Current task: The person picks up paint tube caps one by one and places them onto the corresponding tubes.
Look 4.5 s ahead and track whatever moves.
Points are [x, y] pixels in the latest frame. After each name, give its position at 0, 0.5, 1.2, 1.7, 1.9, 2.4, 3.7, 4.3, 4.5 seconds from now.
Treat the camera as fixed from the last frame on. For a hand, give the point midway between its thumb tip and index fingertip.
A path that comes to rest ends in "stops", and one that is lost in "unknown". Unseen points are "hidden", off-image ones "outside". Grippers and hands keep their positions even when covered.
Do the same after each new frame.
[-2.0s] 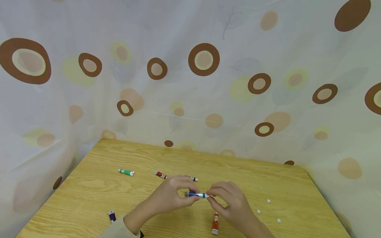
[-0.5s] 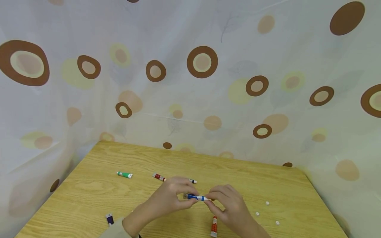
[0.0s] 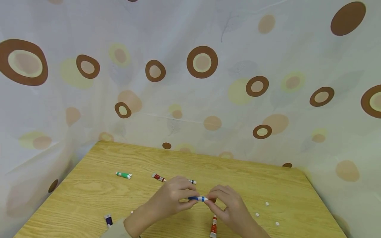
blue paint tube: [197, 198] [197, 198] [191, 192] [189, 184] [190, 182] [189, 182] [187, 184] stops
small white tube cap: [207, 199] [207, 199] [200, 194] [198, 186] [198, 185] [198, 184] [194, 186] stops
left hand: [203, 196] [202, 198] [198, 192] [196, 184] [196, 182] [196, 182] [193, 184] stops
right hand: [208, 198] [210, 196] [212, 196] [224, 192] [228, 192] [235, 196] [244, 220] [245, 223] [244, 223]

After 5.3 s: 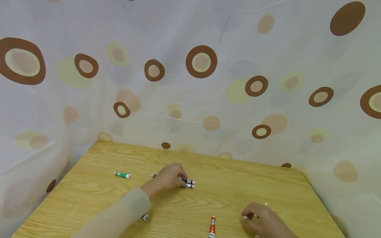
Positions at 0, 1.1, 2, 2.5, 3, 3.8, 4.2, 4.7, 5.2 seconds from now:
ochre paint tube: [145, 217] [145, 217] [144, 216] [144, 215] [148, 203] [164, 183] [174, 178] [185, 181] [192, 183]
small white tube cap: [245, 218] [240, 204] [237, 204] [237, 207] [237, 206] [233, 198] [230, 194] [221, 193] [214, 189]
left hand: [191, 180] [172, 187] [155, 212] [152, 215] [157, 205] [175, 186] [183, 179] [190, 178] [195, 179]
right hand: [244, 216] [238, 201] [236, 199] [236, 202] [236, 201] [233, 194] [230, 190] [222, 189] [216, 187]

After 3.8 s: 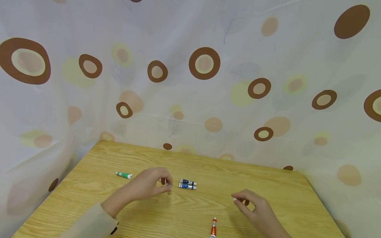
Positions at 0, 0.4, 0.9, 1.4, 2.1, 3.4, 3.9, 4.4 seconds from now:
ochre paint tube: [167, 184] [176, 179] [188, 182] [194, 184] [199, 185] stops
small white tube cap: [235, 200] [232, 196] [223, 195] [216, 191] [210, 189] stops
left hand: [176, 187] [185, 180] [192, 179] [196, 180] [201, 182] [203, 182] stops
right hand: [235, 196] [232, 192] [223, 190] [218, 189] [213, 186] stops

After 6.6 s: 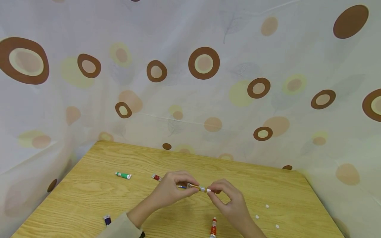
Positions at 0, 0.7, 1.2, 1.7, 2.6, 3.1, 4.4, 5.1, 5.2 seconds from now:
ochre paint tube: [198, 188] [197, 188] [197, 190] [198, 191] [198, 191] [198, 192] [195, 190] [190, 187] [189, 187]
small white tube cap: [209, 190] [208, 192] [209, 193] [209, 194] [210, 193] [208, 193] [204, 191] [199, 188] [198, 188]
left hand: [203, 186] [202, 186] [203, 188] [203, 191] [203, 191] [203, 191] [199, 187] [195, 185] [195, 185]
right hand: [212, 189] [212, 190] [212, 192] [212, 192] [212, 192] [212, 192] [211, 190] [223, 194] [225, 195]

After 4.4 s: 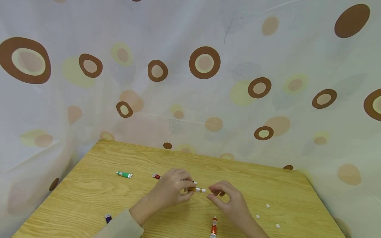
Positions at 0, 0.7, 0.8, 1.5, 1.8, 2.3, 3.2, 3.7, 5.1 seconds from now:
ochre paint tube: [196, 190] [190, 187] [190, 187] [188, 187] [188, 188] [188, 190] [187, 190] [189, 190] hidden
small white tube cap: [204, 190] [200, 187] [199, 188] [197, 189] [196, 190] [195, 191] [195, 191] [195, 190] hidden
small white tube cap: hidden hidden hidden hidden outside outside hidden hidden [259, 227]
left hand: [199, 186] [195, 184] [195, 184] [193, 186] [193, 186] [193, 188] [192, 189] [192, 189] [201, 192]
right hand: [211, 190] [223, 193] [226, 194] [245, 208] [250, 214] [256, 228] [259, 236] [259, 237] [258, 221]

